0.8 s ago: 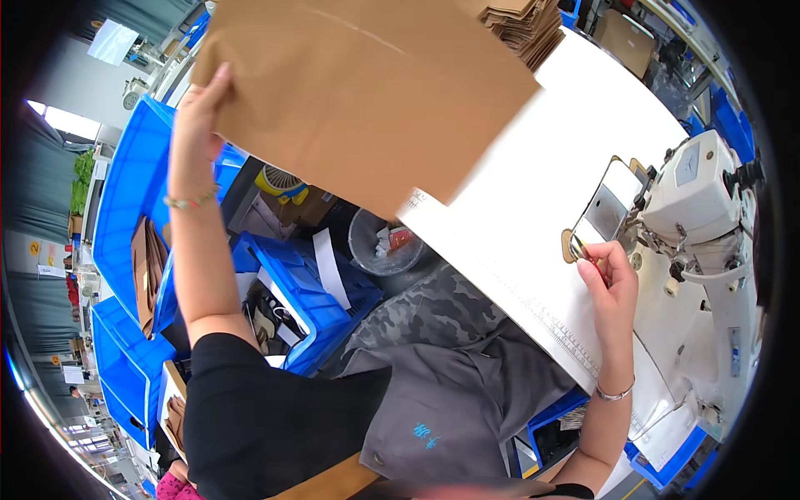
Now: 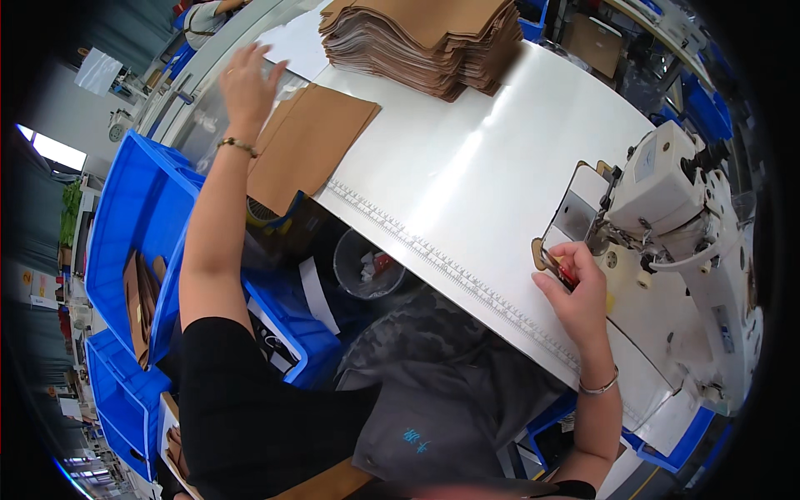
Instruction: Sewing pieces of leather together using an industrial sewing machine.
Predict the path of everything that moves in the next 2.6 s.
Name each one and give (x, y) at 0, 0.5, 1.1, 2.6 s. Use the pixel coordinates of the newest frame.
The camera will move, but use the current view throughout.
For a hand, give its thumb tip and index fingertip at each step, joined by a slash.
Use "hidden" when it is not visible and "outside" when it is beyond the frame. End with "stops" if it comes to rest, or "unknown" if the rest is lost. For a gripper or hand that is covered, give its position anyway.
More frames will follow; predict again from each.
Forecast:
brown leather panel: (412, 15) outside outside (550, 234)
red-handled thread snips: (561, 269) (553, 292) (545, 292) (614, 338)
left hand: (284, 61)/(267, 46) (472, 34)/(461, 31) (457, 21)/(443, 24) (505, 284)/(533, 241)
right hand: (541, 274)/(553, 264) (543, 271)/(554, 277) (535, 272)/(549, 277) (623, 327)/(620, 314)

